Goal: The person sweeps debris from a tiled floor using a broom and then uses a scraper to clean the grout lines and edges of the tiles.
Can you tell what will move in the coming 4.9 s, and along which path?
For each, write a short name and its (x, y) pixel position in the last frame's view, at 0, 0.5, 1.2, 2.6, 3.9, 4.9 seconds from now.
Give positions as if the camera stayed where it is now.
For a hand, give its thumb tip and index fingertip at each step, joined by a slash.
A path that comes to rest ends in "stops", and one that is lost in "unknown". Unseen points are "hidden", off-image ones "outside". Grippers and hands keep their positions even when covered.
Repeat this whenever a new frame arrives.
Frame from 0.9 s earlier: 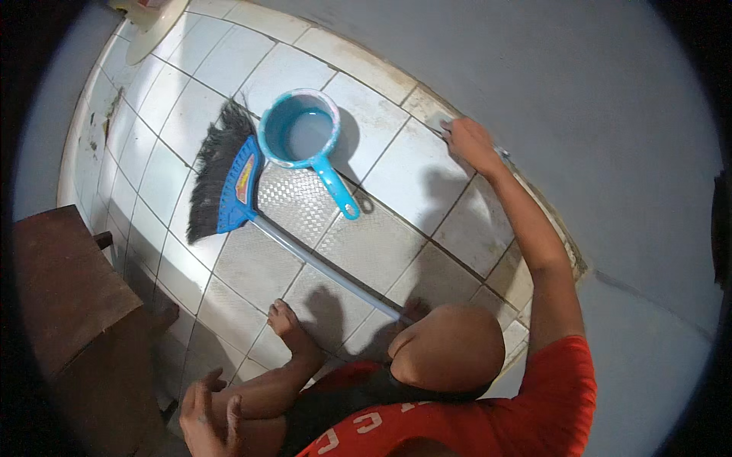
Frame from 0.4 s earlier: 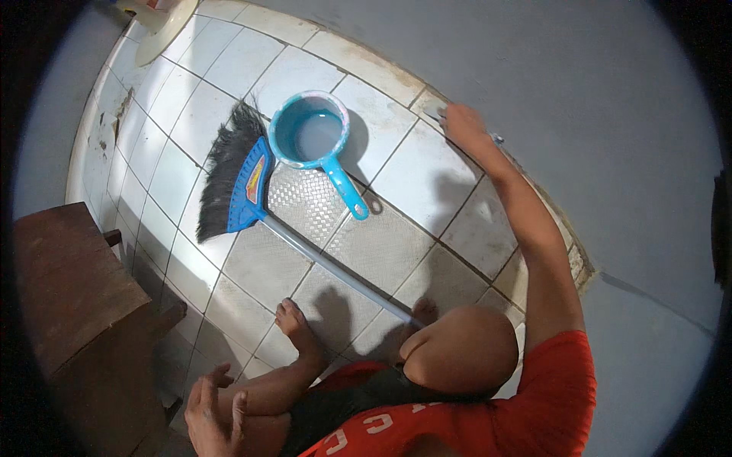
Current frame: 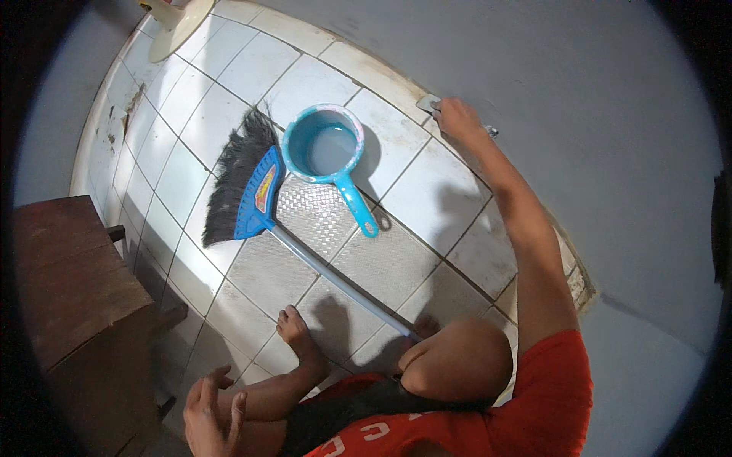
metal scraper: (435, 106) (413, 91) (387, 81) (392, 88) (348, 44) (366, 55)
left hand: (234, 395)/(223, 373) (220, 356)/(214, 334) (206, 377)/(195, 355) (199, 146)/(194, 139) (205, 149)/(196, 142) (205, 150)/(197, 144)
right hand: (445, 121)/(445, 119) (418, 100)/(420, 96) (391, 83)/(394, 80) (404, 90)/(393, 81) (353, 44)/(355, 43) (373, 55)/(366, 50)

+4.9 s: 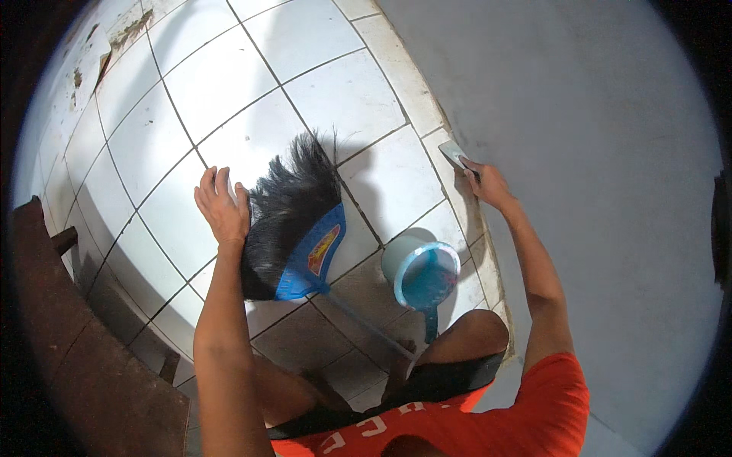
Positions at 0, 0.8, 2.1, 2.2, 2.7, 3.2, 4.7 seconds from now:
metal scraper: (461, 160) (455, 147) (332, 94) (327, 86) (275, 153) (220, 107) (395, 271)
left hand: (237, 185)/(224, 169) (238, 186)/(225, 170) (237, 187)/(223, 169) (235, 187)/(219, 168) (228, 189)/(206, 168) (231, 189)/(207, 167) (312, 274)/(316, 269)
right hand: (469, 168)/(462, 153) (461, 155)/(456, 141) (342, 105)/(334, 94) (331, 106)/(323, 95) (287, 156)/(285, 151) (238, 123)/(230, 106) (399, 302)/(410, 247)

